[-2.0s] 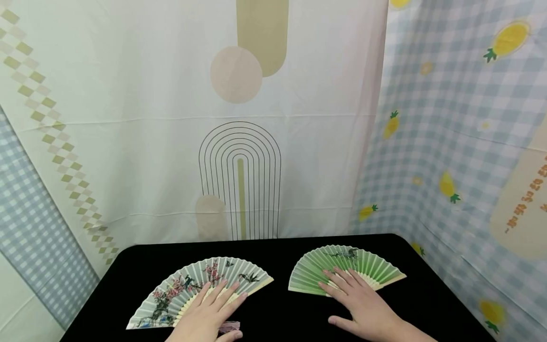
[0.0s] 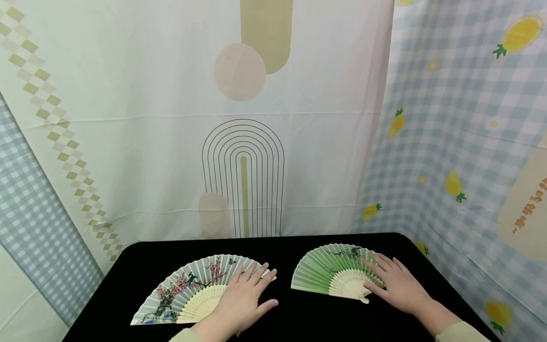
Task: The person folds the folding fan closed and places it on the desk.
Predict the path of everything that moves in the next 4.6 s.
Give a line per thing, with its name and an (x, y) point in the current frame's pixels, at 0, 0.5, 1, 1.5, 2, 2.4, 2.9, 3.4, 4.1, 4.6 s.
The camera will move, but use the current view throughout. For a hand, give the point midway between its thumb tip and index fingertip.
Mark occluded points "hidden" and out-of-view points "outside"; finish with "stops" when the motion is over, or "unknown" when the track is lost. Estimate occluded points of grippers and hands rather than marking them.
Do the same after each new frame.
left hand: (278, 285) (284, 280) (288, 277) (291, 274) (296, 272) stops
right hand: (364, 271) (377, 270) (384, 267) (393, 268) stops

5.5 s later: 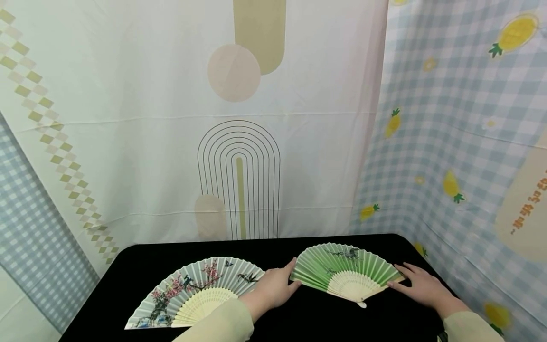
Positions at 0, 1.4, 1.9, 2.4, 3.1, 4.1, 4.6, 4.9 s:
green folding fan: (345, 269) (347, 268) (347, 267) (346, 266) (345, 264) (328, 253) (313, 255) (305, 256)
left hand: (300, 269) (302, 269) (300, 272) (300, 273) (298, 271) (275, 261) (255, 265) (244, 267)
right hand: (394, 275) (395, 275) (395, 275) (396, 276) (396, 276) (382, 261) (368, 261) (361, 259)

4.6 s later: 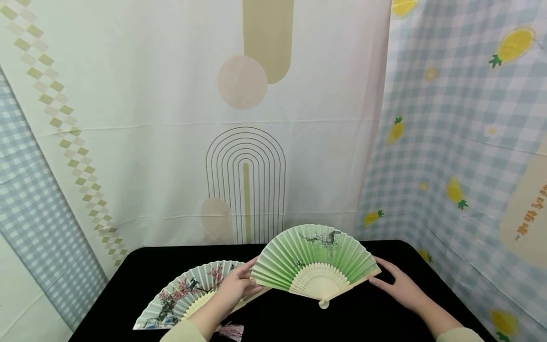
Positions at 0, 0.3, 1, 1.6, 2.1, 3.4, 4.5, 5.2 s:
green folding fan: (317, 259) (309, 260) (293, 260) (293, 259) (293, 255) (296, 251) (294, 257) (293, 261)
left hand: (260, 268) (250, 269) (229, 275) (227, 276) (225, 276) (229, 267) (234, 262) (234, 259)
right hand: (373, 266) (365, 264) (356, 258) (357, 258) (359, 256) (362, 253) (358, 253) (353, 255)

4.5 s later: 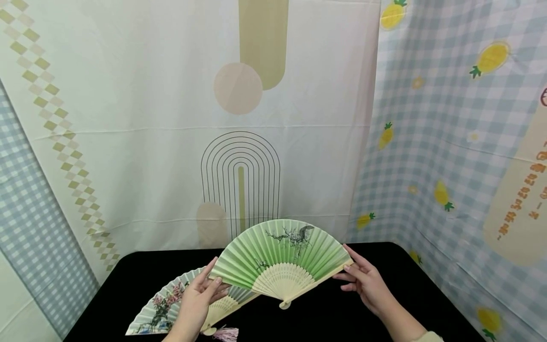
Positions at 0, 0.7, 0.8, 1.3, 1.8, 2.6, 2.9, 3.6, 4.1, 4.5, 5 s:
green folding fan: (282, 259) (280, 264) (281, 264) (280, 267) (279, 269) (281, 273) stops
left hand: (222, 265) (222, 263) (223, 263) (225, 263) (227, 264) (232, 263) stops
right hand: (346, 254) (341, 256) (340, 256) (338, 256) (336, 257) (333, 257) (332, 256) (329, 255) (327, 255) (325, 254) (326, 250)

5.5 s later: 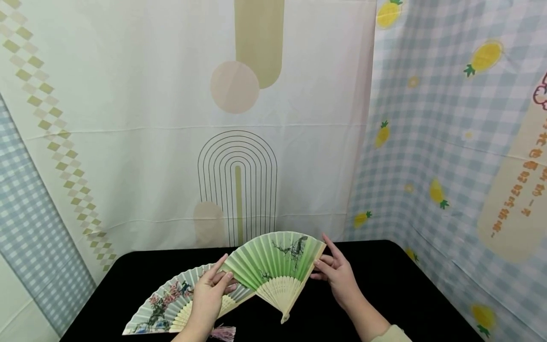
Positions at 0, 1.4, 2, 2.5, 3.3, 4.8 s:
green folding fan: (277, 272) (275, 275) (275, 277) (275, 277) (274, 279) (272, 282)
left hand: (233, 262) (234, 262) (237, 262) (239, 261) (241, 260) (244, 261)
right hand: (321, 247) (316, 248) (314, 248) (313, 248) (309, 249) (303, 251)

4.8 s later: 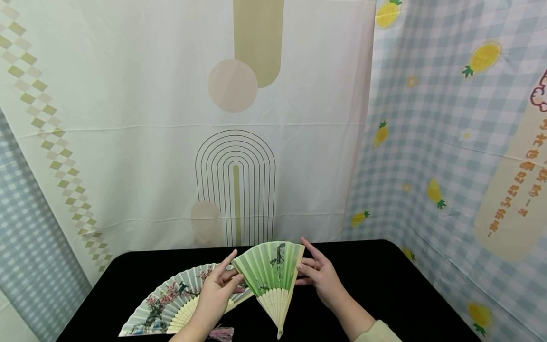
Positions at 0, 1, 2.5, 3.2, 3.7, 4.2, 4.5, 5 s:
green folding fan: (271, 282) (272, 283) (272, 287) (272, 289) (271, 291) stops
left hand: (242, 261) (246, 258) (251, 259) (254, 259) (256, 260) (257, 260) stops
right hand: (301, 251) (300, 252) (295, 254) (292, 256) (288, 258) (286, 260) stops

